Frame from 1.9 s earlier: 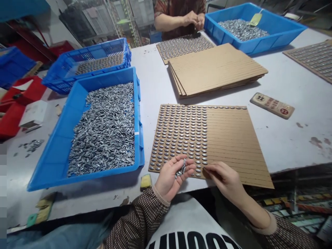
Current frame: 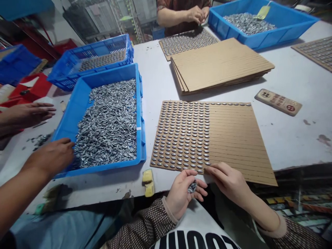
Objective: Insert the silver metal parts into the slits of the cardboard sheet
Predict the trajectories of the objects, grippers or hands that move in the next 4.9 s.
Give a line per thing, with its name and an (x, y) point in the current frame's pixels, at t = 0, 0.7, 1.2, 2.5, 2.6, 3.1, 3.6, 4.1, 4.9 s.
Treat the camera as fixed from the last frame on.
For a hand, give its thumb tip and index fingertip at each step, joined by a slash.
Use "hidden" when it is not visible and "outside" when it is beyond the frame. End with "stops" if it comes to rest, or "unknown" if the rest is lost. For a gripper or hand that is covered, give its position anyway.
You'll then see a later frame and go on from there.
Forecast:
handful of silver metal parts: (192, 187) (188, 183) (191, 187) (191, 186) (192, 186) (193, 187) (198, 190) (199, 186) (198, 194)
silver oval metal part: hidden hidden (205, 186) (207, 173) stops
silver oval metal part: hidden hidden hidden (205, 185) (207, 185) (219, 176) stops
silver oval metal part: hidden hidden hidden hidden hidden hidden hidden (213, 186) (214, 169)
left hand: (196, 175)/(196, 174) (200, 182)/(199, 178) (205, 186)/(203, 187) (205, 186)/(203, 182) (207, 186)/(205, 183) (201, 180)/(201, 176) (207, 185)/(206, 183) (216, 187)/(209, 187) (200, 182)/(200, 181)
right hand: (215, 173)/(206, 171) (212, 172)/(206, 170) (214, 192)/(203, 188) (214, 177)/(207, 176) (214, 181)/(209, 177) (226, 181)/(219, 178) (222, 177)/(215, 176) (220, 189)/(213, 188) (222, 173)/(212, 170)

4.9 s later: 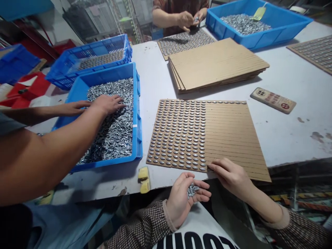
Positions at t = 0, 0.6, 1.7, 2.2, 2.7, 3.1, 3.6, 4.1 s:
handful of silver metal parts: (192, 190) (195, 191) (201, 190) (188, 188) (193, 187) (190, 178) (192, 175) (194, 182)
silver oval metal part: hidden hidden (206, 179) (208, 164) (209, 163) (209, 162) (210, 156) (210, 156)
silver oval metal part: hidden hidden hidden hidden hidden hidden (205, 173) (208, 158)
left hand: (194, 178)/(195, 178) (199, 180)/(200, 176) (202, 175)/(209, 176) (189, 173)/(196, 175) (198, 175)/(197, 177) (201, 172)/(201, 176) (203, 169)/(203, 173) (202, 179)/(202, 173)
right hand: (217, 170)/(207, 167) (218, 171)/(209, 167) (212, 183)/(205, 179) (215, 165)/(208, 163) (215, 163)/(208, 163) (216, 164)/(208, 160) (210, 182)/(200, 177) (214, 160)/(207, 159)

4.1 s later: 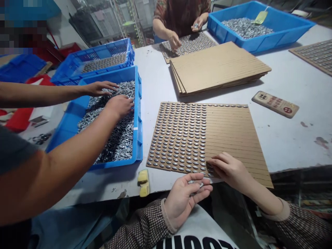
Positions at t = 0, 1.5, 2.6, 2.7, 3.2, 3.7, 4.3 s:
handful of silver metal parts: (194, 187) (202, 189) (189, 177) (189, 177) (186, 172) (183, 166) (190, 169)
silver oval metal part: hidden hidden hidden (205, 173) (207, 170) (209, 155) (208, 155)
left hand: (202, 184)/(202, 177) (207, 171)/(207, 179) (204, 173)/(200, 172) (205, 173)/(201, 173) (210, 173)/(211, 168) (189, 159)/(192, 152) (197, 166)/(196, 163)
right hand: (214, 164)/(208, 163) (219, 186)/(210, 184) (214, 173)/(208, 168) (213, 177)/(206, 174) (216, 175)/(206, 169) (217, 158)/(211, 155) (214, 154)/(207, 153)

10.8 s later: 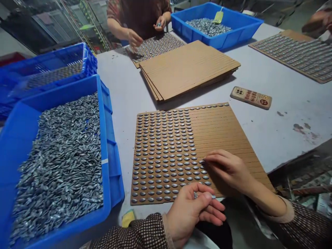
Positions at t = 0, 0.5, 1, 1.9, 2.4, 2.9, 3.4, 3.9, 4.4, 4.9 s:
handful of silver metal parts: (198, 196) (189, 186) (183, 181) (192, 192) (188, 182) (187, 177) (190, 184) (192, 188) (189, 194) (189, 191)
silver oval metal part: hidden (205, 182) (201, 176) (198, 155) (199, 155) (199, 154) (199, 154) hidden hidden hidden
silver oval metal part: hidden hidden hidden hidden hidden (185, 175) (205, 150) (198, 150) stops
left hand: (214, 194)/(212, 194) (206, 183)/(204, 180) (201, 177)/(196, 176) (197, 177)/(198, 174) (181, 163)/(191, 163) (178, 161)/(196, 161) (195, 178)/(197, 168) (191, 170)/(199, 167) (196, 171)/(196, 169) (195, 171)/(191, 169)
right hand: (211, 163)/(205, 162) (207, 160)/(200, 161) (208, 178)/(201, 176) (203, 155)/(197, 155) (203, 154)/(198, 155) (197, 183)/(188, 183) (211, 151)/(207, 152) (206, 152)/(197, 152) (206, 152)/(197, 152) (203, 172)/(196, 171)

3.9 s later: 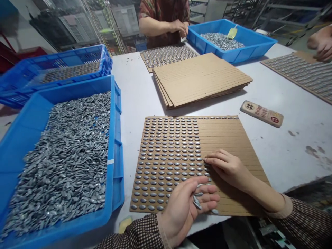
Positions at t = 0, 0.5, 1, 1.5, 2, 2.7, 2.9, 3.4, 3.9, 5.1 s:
handful of silver metal parts: (197, 201) (194, 208) (195, 204) (196, 201) (195, 192) (196, 192) (196, 192) (197, 192) (193, 189) (189, 188)
silver oval metal part: hidden hidden (201, 180) (204, 157) (204, 156) (205, 155) (205, 155) (205, 155) hidden hidden
silver oval metal part: hidden hidden hidden hidden hidden hidden hidden (200, 169) (202, 151) (203, 152)
left hand: (198, 181)/(206, 179) (204, 183)/(204, 181) (203, 183)/(198, 180) (201, 187)/(200, 181) (197, 181)/(196, 175) (190, 169)/(198, 168) (191, 169)/(200, 169) (190, 169)/(200, 168) (195, 179)/(196, 173) (192, 175)/(193, 171)
right hand: (213, 163)/(204, 163) (214, 164)/(204, 162) (212, 185)/(204, 183) (209, 156)/(204, 157) (207, 155)/(205, 158) (199, 189)/(191, 189) (199, 196)/(194, 193) (207, 180)/(196, 174) (206, 151)/(203, 151) (208, 151)/(205, 155)

